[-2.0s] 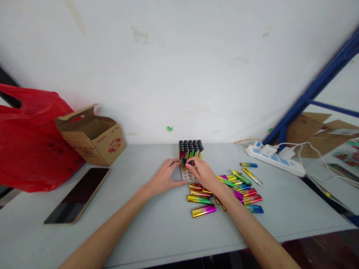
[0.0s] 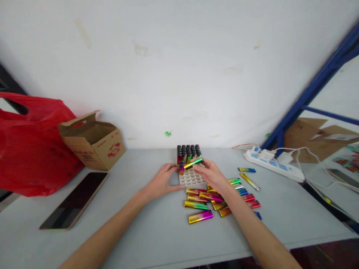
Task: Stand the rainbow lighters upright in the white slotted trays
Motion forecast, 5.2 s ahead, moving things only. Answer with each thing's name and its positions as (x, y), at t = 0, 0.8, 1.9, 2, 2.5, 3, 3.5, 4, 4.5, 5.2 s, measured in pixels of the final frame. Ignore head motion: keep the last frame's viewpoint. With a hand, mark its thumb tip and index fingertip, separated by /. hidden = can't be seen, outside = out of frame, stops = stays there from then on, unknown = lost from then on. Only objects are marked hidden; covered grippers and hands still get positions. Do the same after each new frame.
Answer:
green and gold lighter: (194, 163) (200, 168) (191, 172) (188, 176) (184, 171) stops
blue and gold lighter: (247, 170) (247, 170) (247, 170) (247, 170) (247, 170) (247, 170) (248, 170) (223, 151) (199, 167) (194, 170)
right hand: (193, 165)/(192, 162) (196, 157)/(200, 174) (185, 172)/(187, 175) (185, 172)/(187, 175) (183, 173)/(183, 171) (202, 165)/(200, 166) (247, 173)/(247, 172) (222, 145)/(219, 148) (196, 157)/(198, 172) (190, 166)/(189, 173)

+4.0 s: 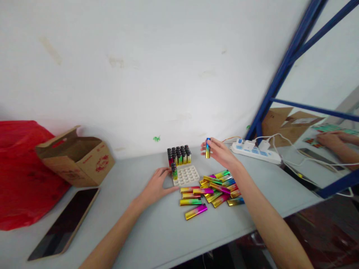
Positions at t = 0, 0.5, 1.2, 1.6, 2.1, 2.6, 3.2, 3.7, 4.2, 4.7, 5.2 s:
blue and gold lighter: (208, 148) (190, 166) (185, 170) (180, 173) (176, 176) (176, 176) (176, 176) (176, 176) (176, 176) hidden hidden
silver and gold lighter: (238, 171) (238, 171) (238, 171) (238, 171) (238, 171) (236, 166) (202, 155) (193, 163) (192, 165) (180, 179) (175, 179)
right hand: (207, 143)/(206, 146) (185, 157)/(190, 171) (180, 168)/(181, 173) (178, 172)/(178, 173) (189, 171)/(191, 172) (232, 166)/(233, 166) (200, 150)/(199, 155) (188, 160)/(197, 170) (186, 164)/(191, 171) (177, 181)/(181, 183) (200, 172)/(199, 174)

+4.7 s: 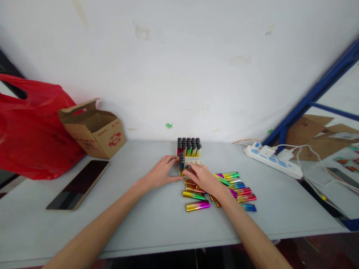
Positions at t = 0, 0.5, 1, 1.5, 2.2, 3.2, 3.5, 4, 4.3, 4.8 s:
green and gold lighter: (231, 176) (231, 174) (232, 173) (222, 154) (202, 155) (191, 158) (188, 156) stops
magenta and gold lighter: hidden hidden (205, 186) (205, 186) (205, 186) (205, 186) (205, 186) (205, 186) (204, 184) (214, 155)
right hand: (183, 171)/(186, 173) (207, 167)/(206, 169) (231, 173)/(229, 173) (220, 148)/(221, 154) (197, 152)/(201, 164) (189, 159)/(191, 163) (186, 160)/(187, 162) (200, 173)/(199, 172) (209, 190)/(208, 185) (215, 150)/(212, 152)

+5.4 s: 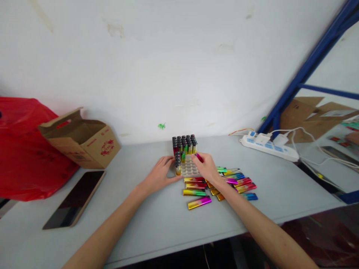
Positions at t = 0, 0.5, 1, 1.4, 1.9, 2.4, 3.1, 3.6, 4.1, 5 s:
magenta and gold lighter: (199, 158) (192, 158) (186, 159) (183, 159) (183, 159) (183, 159) (183, 159) (183, 159) hidden hidden
green and gold lighter: (220, 170) (220, 170) (220, 170) (219, 165) (218, 160) (200, 149) (196, 158) (190, 161) (183, 162) (183, 162)
right hand: (191, 155)/(197, 164) (187, 157)/(190, 163) (183, 160)/(185, 162) (191, 162)/(192, 165) (215, 162)/(214, 164) (197, 143)/(198, 152) (188, 155)/(195, 164) (188, 157)/(193, 164) (182, 165)/(186, 164) (215, 171)/(212, 171)

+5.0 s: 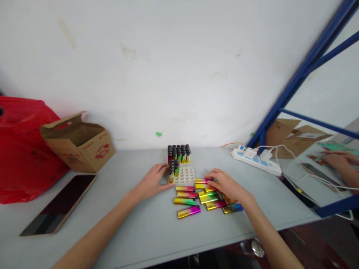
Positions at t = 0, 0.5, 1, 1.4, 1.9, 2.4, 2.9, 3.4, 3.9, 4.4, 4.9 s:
magenta and gold lighter: (204, 181) (209, 158) (195, 161) (194, 165) (183, 171) (178, 174) stops
magenta and gold lighter: hidden hidden hidden hidden hidden hidden (220, 184) (209, 168) (196, 161) (193, 168) (189, 168)
right hand: (207, 181)/(204, 181) (209, 154)/(209, 156) (190, 156)/(193, 167) (187, 161)/(191, 171) (178, 170)/(179, 175) (175, 178)/(179, 176) (214, 185)/(212, 182) (209, 171)/(208, 169) (195, 155)/(192, 157) (185, 164)/(192, 176) (184, 166)/(187, 173)

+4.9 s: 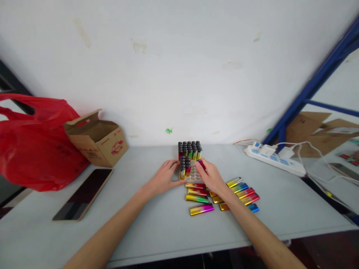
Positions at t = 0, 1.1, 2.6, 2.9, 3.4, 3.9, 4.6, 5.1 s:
magenta and gold lighter: (201, 164) (188, 173) stops
silver and gold lighter: hidden (212, 185) (205, 160) (207, 161) (195, 162) stops
silver and gold lighter: (234, 182) (234, 182) (234, 182) (234, 182) (234, 182) (234, 182) (233, 174) (214, 152)
right hand: (195, 162)/(198, 170) (204, 184)/(204, 182) (198, 158)/(204, 168) (200, 159)/(206, 168) (193, 159)/(197, 166) (190, 165)/(193, 165) (235, 174)/(235, 174) (218, 148)/(216, 151)

